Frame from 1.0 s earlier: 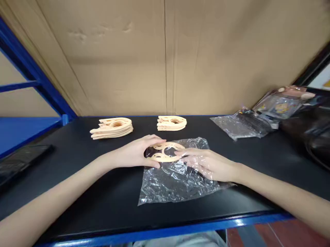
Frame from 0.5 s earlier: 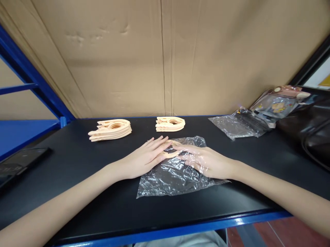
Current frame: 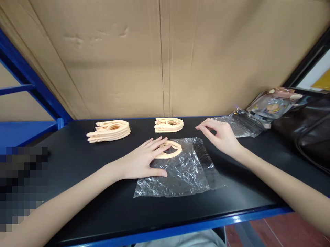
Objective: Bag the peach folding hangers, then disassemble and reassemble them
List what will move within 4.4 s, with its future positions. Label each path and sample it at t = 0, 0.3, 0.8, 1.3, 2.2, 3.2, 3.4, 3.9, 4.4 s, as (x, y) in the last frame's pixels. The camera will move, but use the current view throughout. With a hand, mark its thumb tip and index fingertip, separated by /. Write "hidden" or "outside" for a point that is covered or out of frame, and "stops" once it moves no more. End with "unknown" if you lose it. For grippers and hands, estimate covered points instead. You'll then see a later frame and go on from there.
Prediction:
peach folding hanger: (169, 121) (169, 121) (168, 121) (169, 119) (221, 157) (198, 171) (188, 173) (177, 176) (169, 180)
left hand: (167, 176)/(172, 144) (166, 175)/(171, 144) (163, 159)/(169, 143) (170, 166)/(177, 148) (198, 159)/(197, 164) (158, 157)/(167, 147) (158, 156)/(167, 147) (159, 161)/(169, 148) (163, 172)/(172, 153)
right hand: (201, 127)/(197, 130) (177, 128)/(175, 117) (168, 128)/(166, 116) (168, 126)/(167, 114) (223, 170)/(213, 147) (215, 180)/(203, 154) (206, 180)/(196, 157) (198, 176)/(194, 147) (204, 176)/(192, 152)

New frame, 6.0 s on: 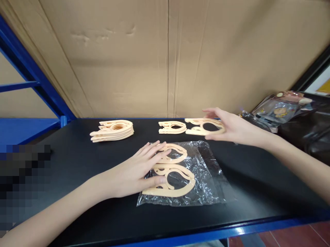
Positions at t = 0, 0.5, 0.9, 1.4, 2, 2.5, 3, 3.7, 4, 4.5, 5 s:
peach folding hanger: (205, 127) (220, 161) (209, 157) (190, 152) (184, 151) (181, 151) (181, 151) (174, 151) (174, 152) (170, 153) (171, 154)
left hand: (164, 181)/(171, 151) (165, 169)/(163, 145) (163, 169)/(164, 145) (164, 168)/(163, 145) (163, 164)/(161, 141) (163, 164)/(161, 141) (157, 155)/(157, 140) (156, 154)/(156, 142) (151, 152)/(156, 141) (153, 146)/(155, 146) (157, 147)/(156, 146)
right hand: (206, 137)/(202, 113) (223, 174)/(213, 148) (210, 169)/(205, 142) (192, 164)/(191, 135) (198, 154)/(194, 138) (201, 147)/(203, 148) (200, 151)/(204, 147) (189, 156)/(194, 152) (193, 155)/(193, 154) (191, 164)/(184, 150) (193, 157)/(191, 160)

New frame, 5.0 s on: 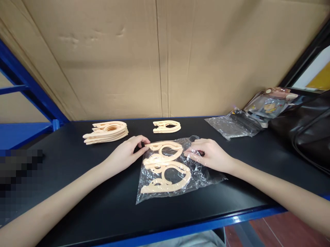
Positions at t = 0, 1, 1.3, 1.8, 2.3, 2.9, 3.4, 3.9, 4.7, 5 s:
peach folding hanger: (167, 126) (167, 126) (167, 126) (167, 126) (167, 126) (166, 126) (203, 124) (211, 161) (189, 174) (188, 175)
left hand: (150, 146)/(150, 145) (148, 146)/(153, 146) (147, 146)/(154, 142) (146, 148)/(155, 147) (146, 147)/(154, 142) (149, 153)/(158, 150) (152, 157)/(160, 147) (158, 167)/(167, 148) (158, 163)/(165, 147) (158, 163)/(165, 147)
right hand: (185, 155)/(184, 157) (187, 164)/(175, 160) (187, 162)/(177, 160) (193, 142)/(194, 142) (192, 133)/(189, 134) (167, 132)/(162, 117) (207, 130)/(200, 112) (220, 169)/(199, 143) (203, 186)/(184, 140) (210, 174)/(189, 143)

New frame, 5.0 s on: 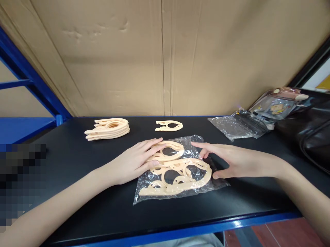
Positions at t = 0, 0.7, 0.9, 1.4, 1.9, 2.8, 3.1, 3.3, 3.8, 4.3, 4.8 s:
peach folding hanger: (189, 175) (171, 177) (170, 177) (166, 177) (163, 179) stops
peach folding hanger: (169, 126) (169, 126) (169, 126) (169, 126) (169, 126) (178, 125) (200, 127) (214, 136) (208, 165) (222, 185) (217, 180)
right hand: (212, 176)/(191, 143) (195, 181)/(180, 141) (195, 181)/(180, 141) (189, 182)/(177, 144) (199, 151)/(188, 131) (180, 131)/(180, 116) (202, 135)/(200, 115) (220, 146)/(210, 122) (215, 154)/(216, 146) (230, 185)/(225, 167) (232, 199)/(227, 179)

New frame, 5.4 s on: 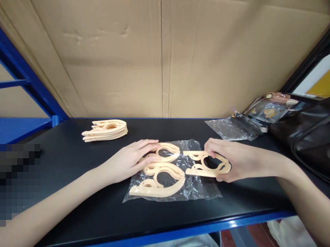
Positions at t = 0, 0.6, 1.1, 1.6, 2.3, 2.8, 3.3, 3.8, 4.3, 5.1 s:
clear plastic bag: (171, 172) (170, 172) (171, 171) (171, 172) (171, 171) (175, 175) (169, 186) (168, 184) (172, 172) (168, 172)
peach folding hanger: (162, 152) (164, 150) hidden hidden hidden hidden (147, 179) (146, 178) (153, 174) (149, 175)
peach folding hanger: (160, 180) (160, 180) (160, 180) (160, 180) (160, 180) (169, 188) (187, 198) (186, 198) (188, 175) (187, 176)
peach folding hanger: (208, 164) (176, 161) (171, 163) (162, 163) (161, 163) (165, 167) (165, 186) (164, 185) (172, 171) (171, 170)
left hand: (154, 158)/(161, 149) (153, 159)/(161, 145) (157, 176)/(165, 147) (158, 176)/(166, 149) (158, 177)/(169, 153) (157, 171)/(168, 152) (153, 143)/(154, 145) (165, 145)/(160, 149) (154, 142)/(149, 144) (157, 145)/(159, 142)
right hand: (222, 175)/(218, 162) (187, 173)/(193, 160) (192, 169)/(197, 155) (189, 176)/(191, 164) (189, 146)/(195, 144) (192, 155)/(195, 153) (196, 141)/(203, 148) (200, 161)/(211, 170) (191, 143)/(193, 146) (188, 145)/(187, 139)

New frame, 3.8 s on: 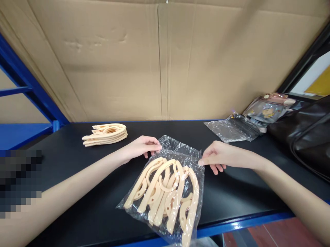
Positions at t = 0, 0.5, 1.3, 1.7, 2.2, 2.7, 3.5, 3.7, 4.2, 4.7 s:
clear plastic bag: (168, 187) (172, 175) (168, 174) (168, 170) (170, 168) (171, 169) (167, 183) (167, 183) (169, 183) (169, 180)
peach folding hanger: (146, 181) (153, 177) (149, 179) (149, 176) (152, 175) (153, 174) (147, 181) (147, 181) hidden hidden
peach folding hanger: (187, 200) (188, 177) (187, 178) (188, 175) (187, 173) (188, 173) (185, 182) stops
peach folding hanger: (164, 188) (172, 174) (171, 172) (171, 170) (172, 169) (172, 169) (168, 178) (168, 178) (169, 178) (168, 174)
left hand: (165, 147)/(160, 151) (154, 145)/(149, 147) (156, 148)/(158, 145) (157, 143)/(157, 143) (155, 145)/(156, 145) (156, 147)/(159, 141) (143, 158)/(150, 166) (136, 159)/(144, 170) (152, 179)/(166, 166) (155, 176)/(168, 163)
right hand: (199, 163)/(211, 172) (190, 145)/(193, 148) (188, 147)/(186, 142) (189, 144)/(186, 144) (190, 144)/(192, 144) (190, 146)/(188, 145) (195, 163)/(189, 167) (195, 171)/(189, 169) (192, 168)/(194, 168) (192, 172)/(192, 166)

